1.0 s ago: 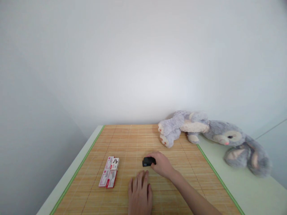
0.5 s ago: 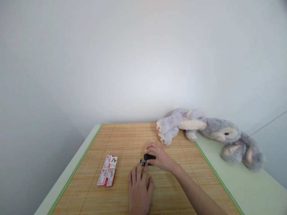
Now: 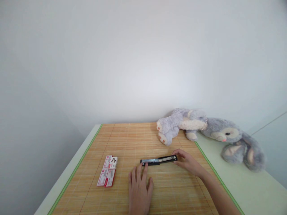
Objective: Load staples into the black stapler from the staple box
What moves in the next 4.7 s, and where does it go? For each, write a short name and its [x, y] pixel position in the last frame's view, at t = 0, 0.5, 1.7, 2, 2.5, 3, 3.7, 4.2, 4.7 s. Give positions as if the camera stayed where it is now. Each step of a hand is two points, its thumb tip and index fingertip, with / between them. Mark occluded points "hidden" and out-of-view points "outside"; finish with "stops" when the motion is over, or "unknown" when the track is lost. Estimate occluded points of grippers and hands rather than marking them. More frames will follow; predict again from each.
black stapler: [158, 160] [158, 161] [158, 161] [158, 161] [158, 161] [158, 161] [158, 161] [162, 168] [161, 168]
red and grey staple box: [110, 177] [112, 177] [158, 177] [150, 178] [151, 178] [157, 177] [158, 181] stops
left hand: [148, 179]/[148, 164] [116, 183]/[115, 173] [147, 184]/[146, 175] [147, 185]/[147, 175] [147, 185]/[146, 176] [147, 185]/[146, 176] [148, 176]/[146, 168] [149, 175]/[149, 167] [150, 175]/[149, 167]
right hand: [176, 161]/[174, 155] [182, 168]/[180, 160] [161, 181]/[159, 171] [152, 179]/[151, 180] [155, 176]/[153, 176] [166, 179]/[166, 176] [162, 184]/[158, 176] [157, 170]/[155, 169] [156, 169]/[154, 169]

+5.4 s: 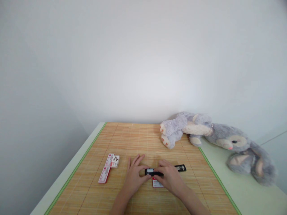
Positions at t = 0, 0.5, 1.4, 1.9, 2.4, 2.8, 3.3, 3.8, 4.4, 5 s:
black stapler: [162, 171] [165, 171] [153, 170] [161, 170] [161, 178] stops
white staple box with pink border: [104, 175] [104, 175] [104, 175] [104, 175] [104, 175] [104, 175] [104, 175] [147, 178] [146, 180] [154, 181]
left hand: [150, 177]/[150, 169] [150, 177]/[150, 170] [148, 177]/[148, 168] [154, 196]/[164, 182] [156, 195]/[157, 178] [159, 197]/[156, 176] [110, 173]/[105, 167] [150, 180]/[148, 170] [146, 191]/[150, 173] [157, 196]/[158, 172]
right hand: [156, 176]/[154, 174] [182, 173]/[178, 168] [155, 174]/[152, 170] [159, 168]/[158, 164] [160, 173]/[160, 172] [159, 171]/[159, 170] [165, 169]/[162, 168] [165, 169]/[162, 167] [165, 176]/[162, 172] [164, 179]/[160, 174]

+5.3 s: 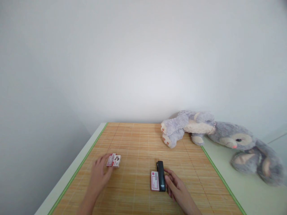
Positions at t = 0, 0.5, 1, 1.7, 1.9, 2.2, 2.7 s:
white staple box with pink border: [111, 160] [112, 158] [155, 181] stops
small white box with black picture: [117, 161] [117, 161] [117, 161] [121, 160] [141, 161] [153, 165] [153, 165]
left hand: [114, 165]/[116, 155] [115, 165]/[113, 152] [155, 192]/[158, 174] [120, 156]/[120, 157] [140, 157]/[140, 157] [153, 162]/[153, 161] [150, 169]/[147, 161]
right hand: [167, 177]/[163, 171] [166, 177]/[162, 170] [164, 179]/[161, 174] [161, 196]/[163, 166] [160, 192]/[161, 166] stops

